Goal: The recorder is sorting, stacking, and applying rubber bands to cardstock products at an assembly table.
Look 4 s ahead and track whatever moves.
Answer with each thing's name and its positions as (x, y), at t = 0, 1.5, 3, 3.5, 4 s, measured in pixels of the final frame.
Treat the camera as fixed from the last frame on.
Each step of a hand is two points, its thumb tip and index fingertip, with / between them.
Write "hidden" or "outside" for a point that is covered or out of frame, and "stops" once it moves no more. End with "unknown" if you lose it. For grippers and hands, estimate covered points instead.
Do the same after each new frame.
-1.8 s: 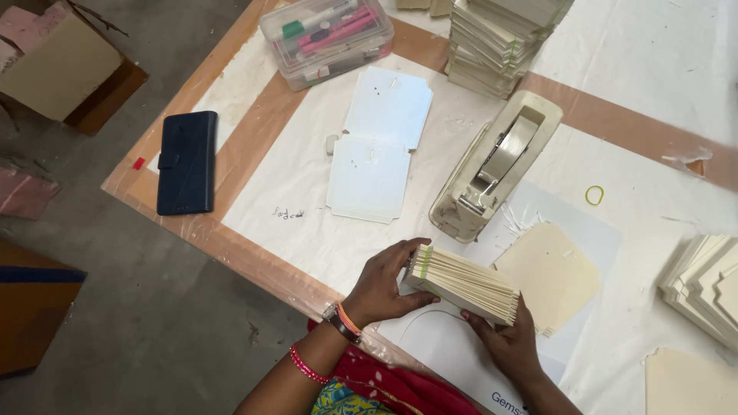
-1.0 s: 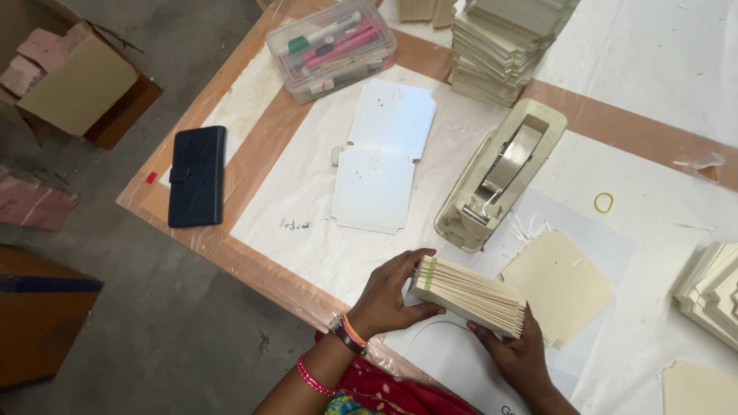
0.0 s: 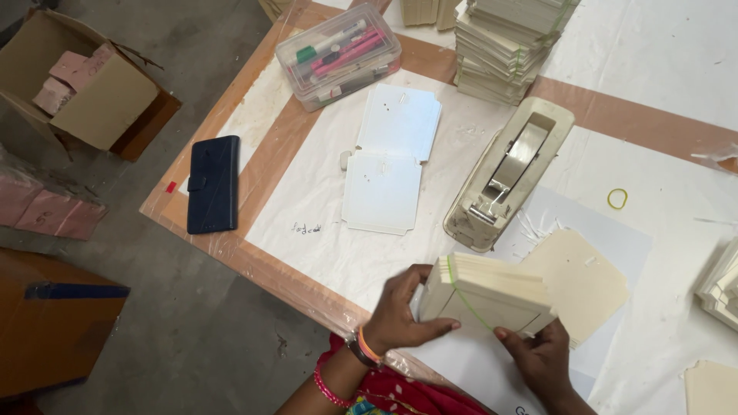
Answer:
cardstock bundle with green rubber band: (484, 297) (485, 308) outside (651, 363) outside
left hand: (456, 327)/(444, 277) (461, 324)/(453, 279) (454, 345)/(455, 309) (437, 337)/(434, 305) (427, 333)/(427, 305)
right hand: (502, 331)/(515, 305) (502, 331)/(510, 296) outside (658, 406)/(649, 392) outside

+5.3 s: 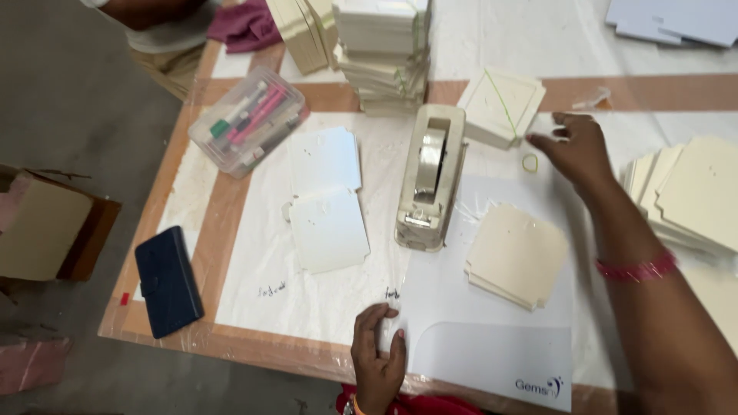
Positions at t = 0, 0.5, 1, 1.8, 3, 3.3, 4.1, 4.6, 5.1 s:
stack of cream cardstock: (517, 255) (503, 254) (502, 262) (490, 304) (573, 282) (581, 285) (490, 271) stops
thin batch of cream cardstock: hidden hidden hidden (505, 257) (515, 253) (522, 254) hidden hidden hidden
left hand: (399, 331)/(386, 306) (395, 329)/(383, 303) (403, 327)/(389, 299) (447, 301)/(446, 273) (488, 265)/(462, 226) (492, 263)/(482, 231) (466, 293)/(456, 240) (459, 290)/(452, 258) (456, 291)/(441, 250)
right hand: (530, 138)/(554, 117) (519, 283)/(532, 202) (523, 276)/(542, 233) (513, 316)/(519, 297) (600, 285)/(609, 271) (613, 287)/(620, 285) (516, 281)/(524, 265) (500, 284)/(518, 257) (500, 286)/(519, 243)

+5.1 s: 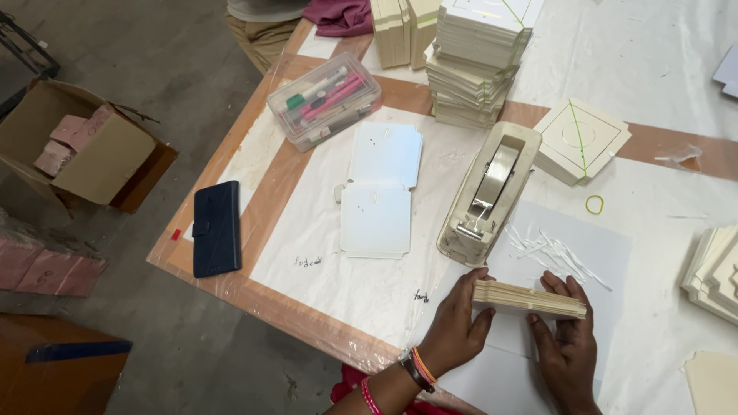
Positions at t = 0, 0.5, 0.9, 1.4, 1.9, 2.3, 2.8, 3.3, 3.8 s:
stack of cream cardstock: (529, 301) (529, 303) (527, 294) (524, 292) (522, 294) (540, 304) (541, 334) (524, 315) (499, 327)
small stack of glossy pale cardstock: (376, 220) (376, 220) (376, 220) (376, 220) (376, 220) (376, 220) (374, 219) (371, 214) (450, 269)
left hand: (488, 312)/(482, 268) (486, 306)/(484, 282) (484, 305)/(475, 277) (482, 300)/(475, 269) (478, 303)/(469, 268) (379, 244)/(340, 212) (381, 231)/(321, 196) (362, 218)/(323, 197) (420, 292)/(415, 273)
right hand: (534, 319)/(566, 280) (543, 318)/(561, 302) (535, 313)/(554, 293) (534, 315)/(551, 299) (529, 313)/(546, 298) (552, 321)/(565, 296) (552, 334)/(546, 303) (539, 324)/(539, 286) (517, 336)/(524, 311)

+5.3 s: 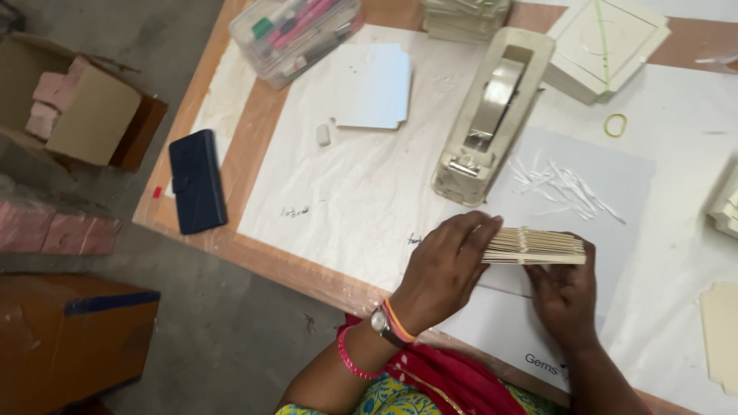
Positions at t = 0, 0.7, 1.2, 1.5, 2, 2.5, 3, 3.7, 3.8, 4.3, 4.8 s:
stack of cream cardstock: (530, 247) (524, 244) (523, 245) (524, 246) (520, 246) (497, 301) (498, 278) (489, 276) (492, 275) (495, 276) (487, 274)
small stack of glossy pale cardstock: (371, 85) (371, 85) (374, 92) (377, 93) (376, 102) (427, 209) (493, 244) hidden hidden hidden hidden
left hand: (490, 272)/(498, 221) (371, 113)/(355, 30) (367, 111)/(364, 65) (371, 117)/(367, 58) (363, 105)/(359, 66) (395, 230)/(390, 196) (489, 281)/(484, 231) (458, 326)/(431, 216) (414, 306)/(381, 195) (469, 252)/(495, 236) (453, 256)/(441, 185)
right hand: (532, 266)/(555, 243) (537, 268)/(553, 240) (537, 268)/(551, 239) (537, 269)/(552, 242) (533, 267)/(546, 242) (518, 297)/(525, 280) (511, 286)/(527, 260) (492, 298)/(528, 239) (494, 295)/(533, 236) (495, 294)/(551, 234) (492, 298)/(534, 237)

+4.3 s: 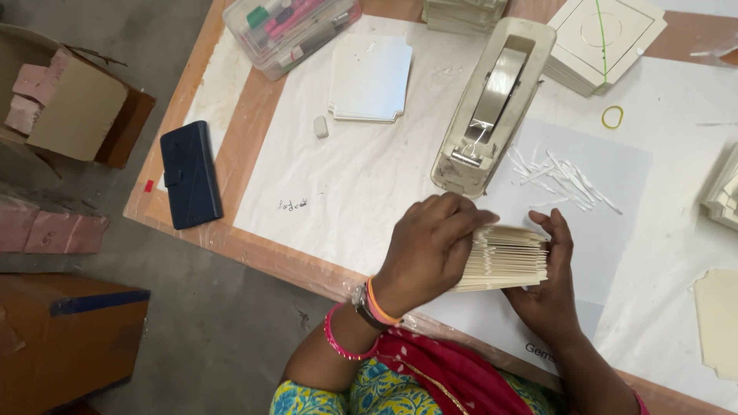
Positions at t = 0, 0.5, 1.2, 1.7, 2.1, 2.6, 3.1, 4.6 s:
stack of cream cardstock: (494, 258) (485, 257) (540, 250) (523, 254) (558, 262) (548, 256) (531, 243) (519, 232)
left hand: (469, 234)/(494, 217) (453, 238)/(438, 167) (489, 291)/(458, 193) (492, 278)/(486, 205) (538, 253)/(566, 226) (506, 276)/(538, 200) (492, 263)/(506, 243) (508, 290)/(504, 260)
right hand: (493, 277)/(548, 214) (490, 280)/(531, 218) (572, 274)/(592, 237) (534, 276)/(553, 253) (537, 280)/(583, 233) (562, 308)/(584, 239) (534, 292)/(531, 217) (540, 269)/(533, 208)

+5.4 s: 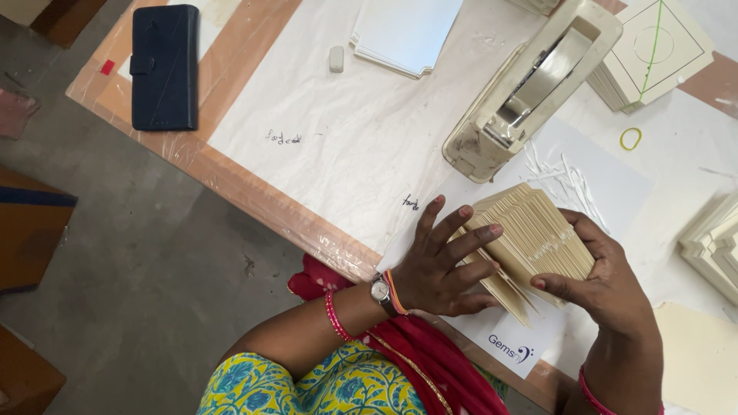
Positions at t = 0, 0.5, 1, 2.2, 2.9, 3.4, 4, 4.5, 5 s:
stack of cream cardstock: (528, 242) (528, 242) (528, 244) (549, 226) (554, 220) (549, 230) (562, 237) (558, 235) (574, 233)
few cream cardstock pieces: hidden hidden hidden (519, 279) (531, 272) (554, 349) hidden hidden hidden
left hand: (499, 301)/(494, 261) (497, 301)/(499, 260) (499, 303)/(501, 260) (484, 268)/(474, 254) (497, 271)/(486, 244) (505, 336)/(510, 331) (508, 270)/(501, 256) (505, 248)/(493, 238) (441, 229)/(445, 218)
right hand: (536, 282)/(543, 220) (536, 282)/(542, 222) (536, 283)/(541, 223) (579, 243)/(582, 206) (588, 242)/(588, 206) (586, 241)/(592, 208) (606, 266)/(601, 223) (599, 261)/(598, 216) (594, 253)/(598, 211)

